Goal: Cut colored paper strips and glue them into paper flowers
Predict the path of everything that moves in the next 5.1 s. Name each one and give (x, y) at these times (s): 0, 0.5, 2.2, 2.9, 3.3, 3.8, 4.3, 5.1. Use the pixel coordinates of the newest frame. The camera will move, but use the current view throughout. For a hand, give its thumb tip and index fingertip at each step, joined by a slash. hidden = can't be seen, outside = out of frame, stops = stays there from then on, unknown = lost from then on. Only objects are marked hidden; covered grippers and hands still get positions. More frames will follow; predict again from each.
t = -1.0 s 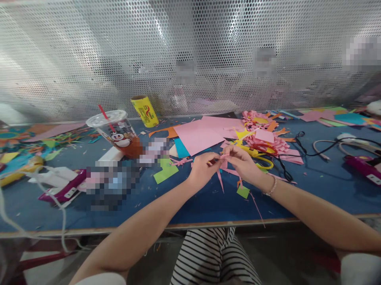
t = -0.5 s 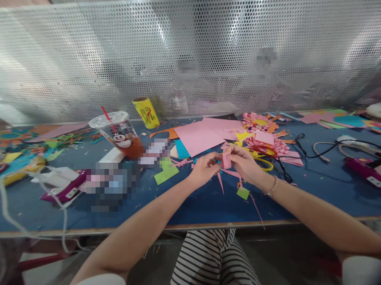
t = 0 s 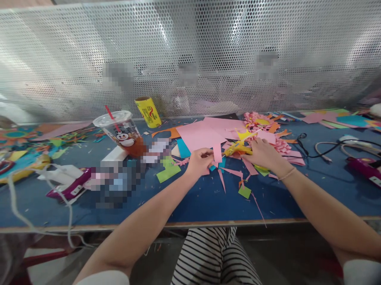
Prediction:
pink and blue paper flower: (213, 165) (213, 165) (213, 165) (213, 165) (208, 166) (206, 158) (215, 158) (217, 161)
yellow hot glue gun: (239, 148) (239, 146) (243, 142) (256, 150) stops
looped pink paper strip: (217, 153) (214, 151) (213, 149) (214, 140) (227, 143) (231, 144) (227, 143) hidden
left hand: (214, 157)/(216, 157) (209, 154)/(211, 153) (210, 151)/(209, 151) (209, 149)/(208, 144) (210, 169)/(207, 154) (201, 158)/(209, 141) (212, 158)/(212, 143) (215, 158)/(213, 146)
right hand: (242, 154)/(249, 147) (242, 151)/(251, 145) (242, 149)/(249, 141) (217, 147)/(219, 146) (223, 151)/(229, 150) (231, 146)/(236, 143) (232, 146)/(233, 140) (223, 156)/(221, 150)

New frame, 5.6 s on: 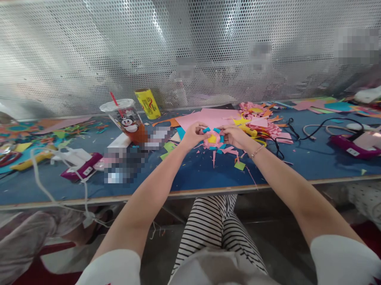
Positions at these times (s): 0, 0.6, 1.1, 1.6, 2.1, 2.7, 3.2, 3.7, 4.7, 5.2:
pink and blue paper flower: (213, 139) (213, 139) (213, 140) (212, 136) (214, 130) (215, 130) (214, 132) (215, 138) (213, 133) (213, 133)
left hand: (210, 137)/(207, 128) (210, 138)/(207, 129) (210, 138)/(208, 129) (209, 135)/(209, 129) (209, 136)/(212, 137) (206, 136)/(216, 130) (212, 133)/(213, 132) (217, 139)/(212, 137) (212, 132)/(210, 131) (210, 135)/(212, 131)
right hand: (222, 135)/(216, 129) (221, 135)/(215, 129) (221, 135)/(215, 129) (217, 142)/(214, 128) (224, 134)/(219, 135) (222, 137)/(216, 139) (220, 132)/(220, 122) (220, 126)/(219, 128) (215, 137)/(219, 132) (220, 136)/(216, 130)

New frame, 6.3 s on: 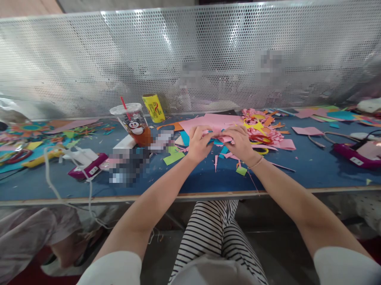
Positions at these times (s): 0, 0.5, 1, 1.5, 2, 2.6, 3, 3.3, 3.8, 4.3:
pink and blue paper flower: (217, 138) (217, 137) (216, 140) (217, 141) (218, 143) (218, 142) (215, 136) (209, 138) (207, 150) (207, 150)
left hand: (210, 139)/(217, 135) (217, 141)/(214, 139) (217, 140)/(213, 137) (217, 141)/(214, 140) stops
right hand: (224, 140)/(219, 136) (221, 140)/(222, 127) (221, 134)/(221, 132) (226, 129)/(223, 129) (225, 132)/(225, 130) (225, 131)/(225, 130) (227, 128)/(225, 126) (223, 135)/(223, 134) (241, 129)/(240, 131) (234, 156)/(230, 152)

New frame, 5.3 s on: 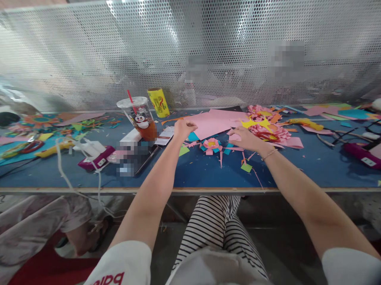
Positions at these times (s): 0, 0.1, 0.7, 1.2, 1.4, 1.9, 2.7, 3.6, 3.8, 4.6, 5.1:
pink and blue paper flower: (211, 146) (211, 146) (216, 139) (240, 118) (231, 128) (214, 145) stops
yellow hot glue gun: (305, 123) (305, 123) (305, 123) (305, 123) (305, 123) (305, 123) (305, 123) (305, 123) (305, 123) (277, 104) (260, 93)
wide pink paper strip: hidden hidden hidden hidden hidden hidden hidden (225, 142) (223, 138) (216, 129) (211, 126)
left hand: (197, 128)/(196, 127) (196, 126)/(196, 127) (192, 132)/(193, 131) (191, 147)/(189, 144) (193, 141)/(191, 140) (218, 140)/(217, 139) (211, 134)/(210, 134) (230, 137)/(225, 141) (227, 133)/(220, 137) (216, 126)/(212, 131) (209, 127)/(206, 129)
right hand: (230, 143)/(229, 137) (224, 147)/(223, 139) (221, 142)/(218, 138) (241, 123)/(241, 121) (232, 131)/(232, 128) (219, 138)/(219, 137) unknown

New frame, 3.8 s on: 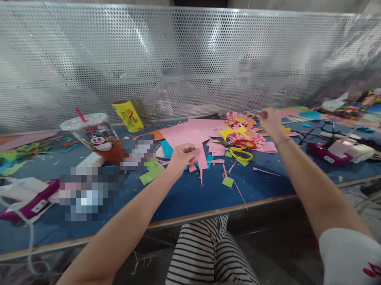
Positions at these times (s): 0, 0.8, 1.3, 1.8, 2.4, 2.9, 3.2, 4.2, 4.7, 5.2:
yellow hot glue gun: (285, 130) (253, 118) (233, 111) (219, 140) (220, 139) (220, 138) (215, 146) (225, 142) stops
wide pink paper strip: (201, 156) (193, 147) (187, 143) (191, 148) (191, 147) (191, 145) (197, 153) (203, 151) (204, 149) (206, 150)
left hand: (203, 151)/(197, 155) (192, 144)/(188, 150) (185, 144)/(182, 147) (188, 149)/(187, 148) (186, 148)/(186, 148) (188, 146)/(182, 149) (195, 149)/(189, 152) (197, 155)/(202, 153) (202, 153)/(199, 150) (206, 156)/(200, 157)

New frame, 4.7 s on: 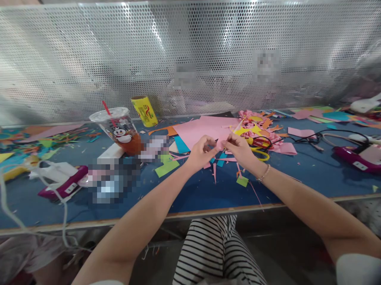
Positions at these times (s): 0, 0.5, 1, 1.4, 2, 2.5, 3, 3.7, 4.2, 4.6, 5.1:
yellow hot glue gun: (245, 139) (245, 139) (245, 139) (237, 140) (237, 138) (245, 125) (242, 125) (244, 124) (245, 123) (247, 123) (296, 127)
wide pink paper strip: (220, 145) (223, 145) (222, 145) (213, 141) (210, 141) (214, 144) (216, 146) (216, 147) (214, 144) (213, 144) (209, 141)
left hand: (218, 148)/(215, 145) (222, 151)/(216, 152) (221, 151)/(215, 151) (214, 145)/(207, 145) (210, 146)/(206, 146) (213, 149)/(208, 150) (215, 152)/(210, 152) (216, 151)/(210, 151) (216, 149)/(209, 149) (214, 148)/(208, 148) (212, 145)/(206, 145)
right hand: (221, 142)/(226, 146) (223, 141)/(225, 142) (225, 141)/(228, 141) (234, 147)/(240, 138) (235, 145)/(242, 139) (242, 132)/(251, 122) (242, 133)/(247, 125) (244, 133)/(248, 124) (246, 132)/(250, 123) (243, 132)/(255, 121) (293, 131)/(302, 131)

